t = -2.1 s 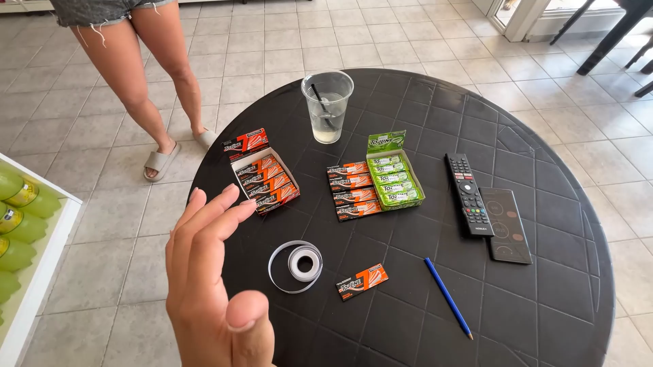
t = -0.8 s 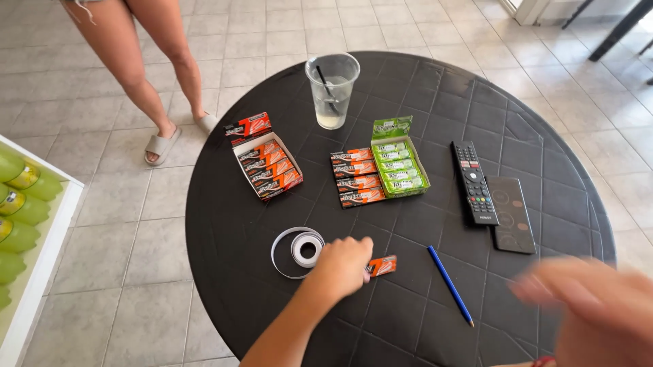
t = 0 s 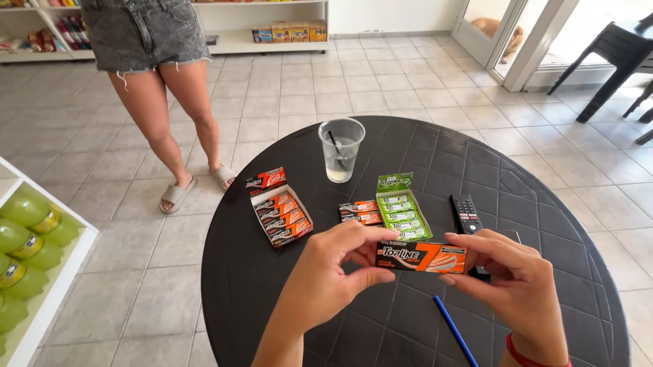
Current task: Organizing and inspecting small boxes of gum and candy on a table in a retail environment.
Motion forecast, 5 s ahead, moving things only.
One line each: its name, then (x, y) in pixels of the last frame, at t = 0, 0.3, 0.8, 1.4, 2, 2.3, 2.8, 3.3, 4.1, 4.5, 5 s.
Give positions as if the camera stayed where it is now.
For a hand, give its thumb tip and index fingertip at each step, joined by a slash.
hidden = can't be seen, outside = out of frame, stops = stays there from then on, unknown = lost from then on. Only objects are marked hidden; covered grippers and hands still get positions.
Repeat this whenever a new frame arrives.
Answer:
orange and black gum pack: (420, 257) (421, 261) (423, 257) (415, 259) (415, 261) (412, 261) (413, 261) (414, 261) (396, 262) (381, 262) (382, 275)
left hand: (395, 279)/(398, 237) (392, 283)/(392, 239) (387, 275)/(387, 237) (386, 275)/(385, 238) (385, 274)/(385, 239) (384, 273)/(384, 238) (385, 273)/(386, 239) (384, 272)/(385, 239) (393, 266)/(397, 233) (406, 270)/(402, 238) (405, 288)/(400, 250)
right hand: (441, 280)/(447, 239) (441, 281)/(447, 240) (441, 280)/(451, 238) (440, 279)/(449, 236) (440, 277)/(449, 236) (440, 277)/(448, 235) (440, 278)/(450, 235) (440, 278)/(448, 236) (416, 286)/(424, 249) (405, 272)/(420, 229) (431, 282)/(441, 248)

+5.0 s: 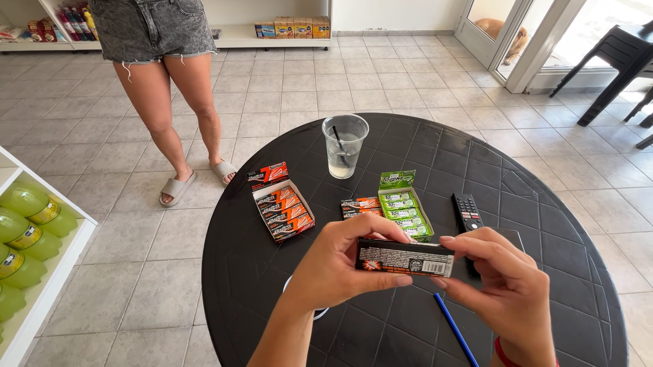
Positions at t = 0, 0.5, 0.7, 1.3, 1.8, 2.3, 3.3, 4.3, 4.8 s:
orange and black gum pack: (405, 259) (417, 252) (416, 253) (414, 254) (415, 255) (414, 254) (413, 253) (411, 250) (410, 244)
left hand: (409, 283)/(405, 245) (389, 276)/(385, 236) (388, 276)/(384, 237) (384, 278)/(382, 238) (384, 279)/(382, 239) (384, 279)/(381, 237) (384, 278)/(381, 236) (383, 273)/(380, 233) (382, 257)/(383, 224)
right hand: (434, 279)/(445, 245) (449, 273)/(462, 230) (450, 272)/(461, 230) (453, 270)/(458, 232) (454, 271)/(458, 233) (453, 269)/(457, 233) (453, 268)/(456, 233) (450, 264)/(451, 231) (448, 259)/(449, 226)

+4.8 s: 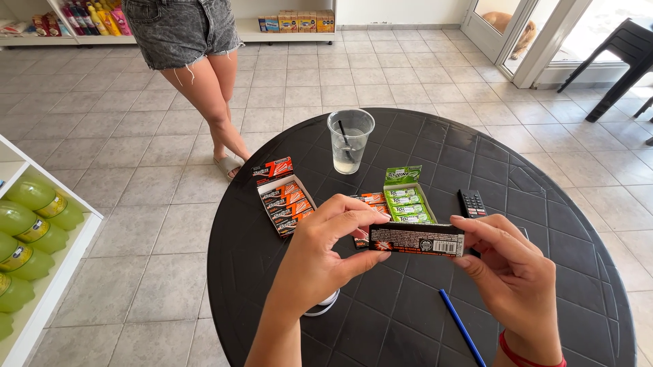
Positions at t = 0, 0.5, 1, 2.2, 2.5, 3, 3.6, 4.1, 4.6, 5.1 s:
orange and black gum pack: (416, 240) (411, 239) (405, 243) stops

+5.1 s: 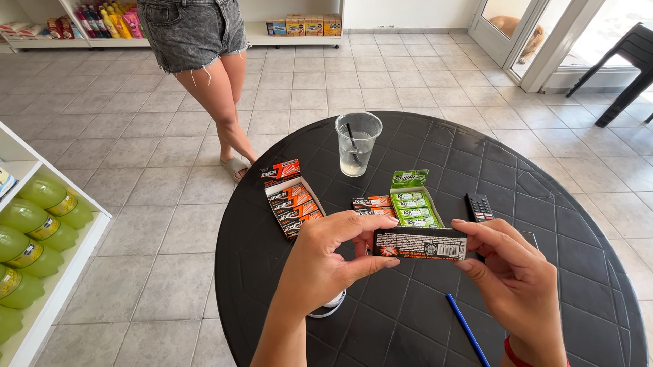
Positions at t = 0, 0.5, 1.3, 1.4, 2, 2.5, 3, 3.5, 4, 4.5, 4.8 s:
orange and black gum pack: (420, 244) (417, 245) (410, 267) (398, 272) (383, 284) (388, 287) stops
orange and black gum pack with price sticker: hidden hidden (378, 213) (378, 213) (379, 215) (379, 221) (400, 210) (436, 240) stops
left hand: (398, 264)/(394, 225) (404, 258)/(408, 223) (374, 233)/(373, 218) (370, 232)/(365, 221) (361, 226)/(361, 217) (365, 228)/(371, 217) (376, 216)/(383, 201) (400, 264)/(399, 214) (400, 261)/(400, 220) (397, 255)/(397, 216) (400, 254)/(401, 217)
right hand: (458, 258)/(458, 226) (457, 260)/(456, 228) (406, 284)/(406, 266) (400, 291)/(400, 273) (388, 288)/(380, 279) (390, 274)/(391, 260) (423, 233)/(433, 195) (462, 258)/(483, 225) (475, 262)/(491, 223) (482, 255)/(485, 221) (484, 254)/(488, 222)

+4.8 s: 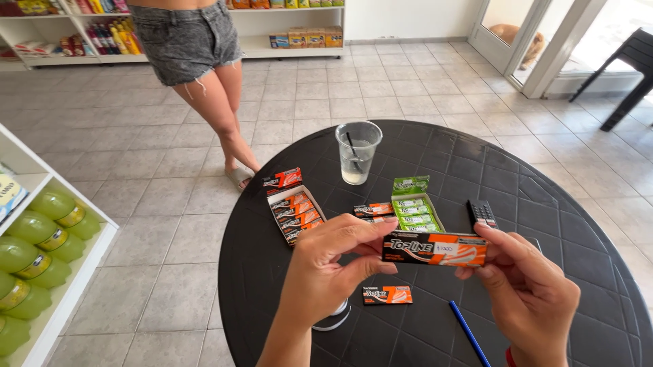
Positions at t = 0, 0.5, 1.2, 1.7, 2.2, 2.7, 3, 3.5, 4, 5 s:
left hand: (394, 262)/(394, 226) (397, 266)/(393, 224) (396, 267)/(393, 226) (396, 263)/(392, 224) (396, 261)/(395, 225) (390, 256)/(392, 218) stops

